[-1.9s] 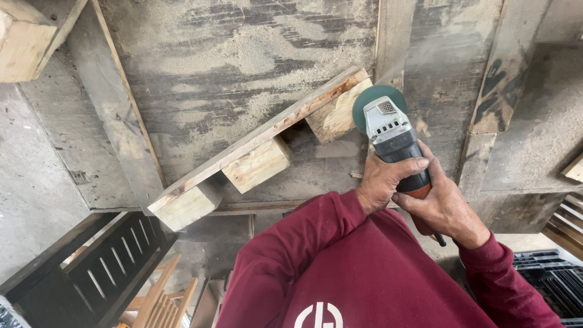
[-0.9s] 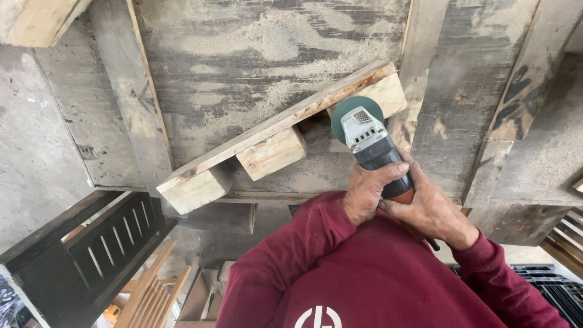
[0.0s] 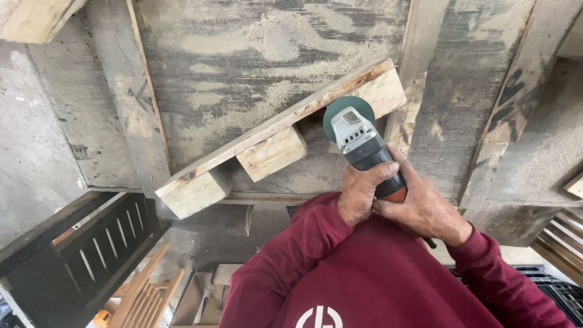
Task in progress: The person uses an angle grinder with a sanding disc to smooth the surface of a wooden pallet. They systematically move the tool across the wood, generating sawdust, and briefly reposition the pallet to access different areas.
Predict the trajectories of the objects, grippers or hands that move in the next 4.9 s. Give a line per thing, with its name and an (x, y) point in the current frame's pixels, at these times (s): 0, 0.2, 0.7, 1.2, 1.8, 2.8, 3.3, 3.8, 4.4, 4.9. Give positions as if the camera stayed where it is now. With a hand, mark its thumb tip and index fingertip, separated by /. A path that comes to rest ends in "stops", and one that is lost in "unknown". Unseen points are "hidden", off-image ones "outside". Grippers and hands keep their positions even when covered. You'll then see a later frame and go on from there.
angle grinder with green sanding disc: (366, 153) (365, 149) (384, 143) (387, 146) (369, 169) (378, 181) (392, 177) (398, 175) (439, 158) (439, 152)
left hand: (392, 167)/(390, 158) (391, 165)/(389, 158) (413, 153)/(410, 143) (413, 159)/(410, 147) (395, 181)/(393, 172) (401, 196)/(399, 187) (417, 195)/(413, 178) (424, 191)/(419, 177) (467, 175)/(460, 162) (466, 171)/(461, 154)
right hand: (375, 205)/(395, 147) (376, 205)/(387, 144) (390, 193)/(410, 134) (386, 197)/(412, 141) (374, 219)/(391, 164) (379, 230)/(400, 177) (389, 221)/(414, 169) (401, 219)/(417, 165) (439, 203)/(459, 150) (432, 200)/(461, 144)

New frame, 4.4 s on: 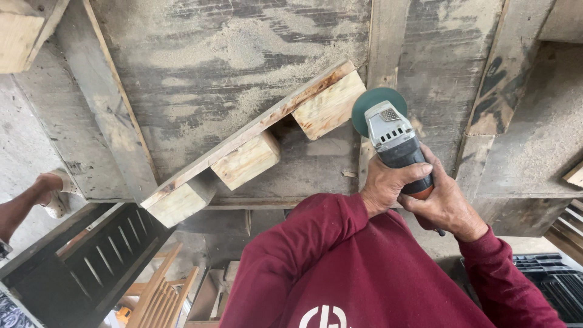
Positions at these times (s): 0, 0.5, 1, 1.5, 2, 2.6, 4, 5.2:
angle grinder with green sanding disc: (400, 153) (395, 148) (336, 149) (329, 154) (323, 164) (335, 158) (363, 142) (361, 138)
left hand: (425, 169)/(420, 156) (418, 166)/(417, 148) (357, 164)/(356, 154) (347, 170)/(346, 161) (344, 172)/(342, 162) (355, 167)/(353, 155) (386, 156)/(386, 146) (387, 147)/(383, 135)
right hand: (403, 198)/(422, 143) (391, 196)/(417, 138) (343, 202)/(361, 146) (334, 205)/(351, 158) (328, 207)/(344, 159) (340, 204)/(358, 149) (363, 196)/(381, 144) (363, 186)/(381, 130)

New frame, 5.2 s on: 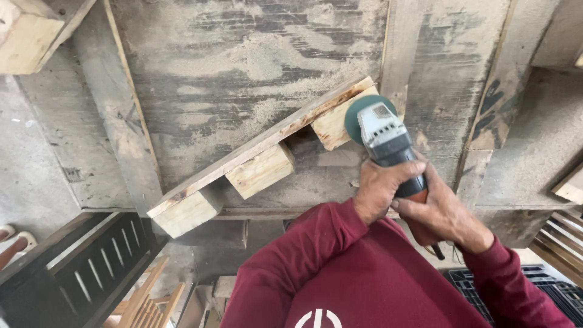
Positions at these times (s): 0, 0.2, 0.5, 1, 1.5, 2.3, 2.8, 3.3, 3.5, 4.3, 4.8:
angle grinder with green sanding disc: (392, 150) (394, 138) (383, 169) (365, 191) (392, 177) (418, 158) (345, 165) (373, 150) (399, 135) (360, 178) (362, 189)
left hand: (422, 160)/(415, 149) (419, 156)/(416, 144) (407, 187)/(404, 178) (388, 207)/(385, 196) (419, 194)/(415, 182) (444, 178)/(439, 164) (369, 179)/(367, 169) (400, 161)/(397, 151) (425, 151)/(420, 135) (383, 193)/(380, 181) (383, 204)/(382, 192)
right hand: (394, 198)/(408, 144) (395, 192)/(408, 151) (384, 220)/(399, 167) (369, 235)/(385, 182) (395, 223)/(411, 170) (411, 207)/(439, 152) (352, 216)/(370, 157) (377, 202)/(396, 147) (395, 186)/(421, 129) (362, 224)/(380, 170) (362, 234)/(381, 184)

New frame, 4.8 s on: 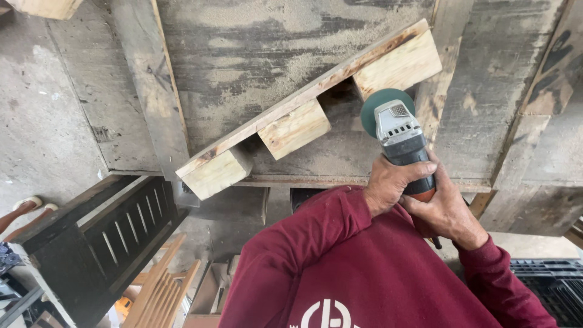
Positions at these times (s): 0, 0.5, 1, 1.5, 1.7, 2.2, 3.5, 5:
angle grinder with green sanding disc: (405, 150) (411, 145) (488, 140) (520, 127) (526, 100) (525, 96) (388, 138) (350, 149)
left hand: (431, 166)/(428, 154) (433, 164)/(430, 154) (509, 165)/(505, 149) (502, 192)/(483, 147) (489, 196)/(472, 140) (456, 194)/(466, 148) (327, 166)/(294, 128) (373, 164)/(375, 156)
right hand: (402, 199)/(425, 146) (407, 195)/(430, 142) (459, 181)/(503, 132) (490, 156)/(501, 126) (502, 126)/(510, 97) (524, 111)/(516, 90) (366, 162)/(383, 130) (352, 186)/(368, 160)

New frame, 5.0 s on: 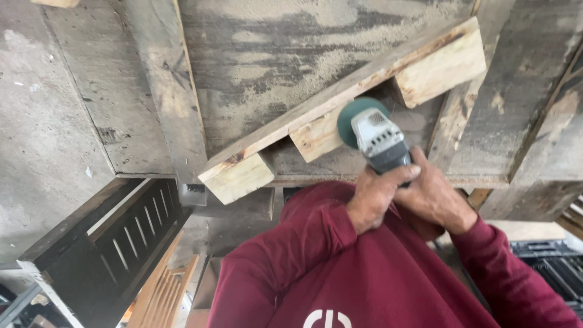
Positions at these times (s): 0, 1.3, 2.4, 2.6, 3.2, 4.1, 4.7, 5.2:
angle grinder with green sanding disc: (387, 155) (434, 166) (421, 170) (420, 180) (470, 234) (469, 244) (462, 195) (465, 179)
wooden pallet plank with three blocks: (326, 116) (326, 116) (312, 86) (303, 90) (345, 68) (354, 63) (296, 52) (311, 67)
left hand: (416, 173)/(413, 162) (463, 269)/(458, 243) (323, 118)/(301, 60) (315, 127)/(299, 64) (347, 121)/(368, 38) (412, 76)/(388, 12) (313, 92)/(307, 70) (330, 125)/(310, 51)
right hand: (389, 193)/(403, 165) (423, 198)/(433, 159) (402, 193)/(416, 165) (401, 201)/(413, 169) (446, 247)/(461, 219) (448, 259)/(455, 230) (442, 221)/(444, 191) (441, 203)/(448, 178)

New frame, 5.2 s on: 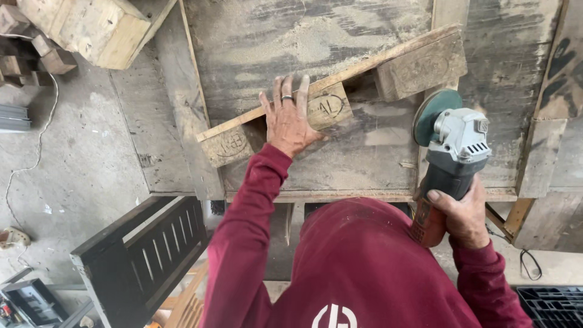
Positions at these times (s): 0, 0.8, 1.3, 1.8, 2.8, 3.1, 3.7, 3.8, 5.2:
angle grinder with green sanding disc: (451, 167) (448, 149) (495, 140) (516, 135) (358, 153) (301, 168) (281, 137) (277, 133) (256, 195)
wooden pallet plank with three blocks: (315, 98) (308, 113) (298, 123) (295, 134) (358, 90) stops
left hand: (329, 139)/(301, 81) (363, 126)/(326, 65) (404, 80)/(389, 26) (417, 99)/(389, 50) (378, 174)/(376, 154) (316, 178)/(318, 162) (329, 204)/(285, 182) (326, 199)/(284, 179) (260, 196)/(265, 188)
right hand: (430, 191)/(439, 170) (429, 173)/(437, 151) (476, 161)/(477, 141) (499, 158)/(501, 136) (370, 192)/(368, 152) (314, 211)/(306, 157) (287, 178)/(294, 136) (287, 174)/(292, 135) (267, 234)/(271, 185)

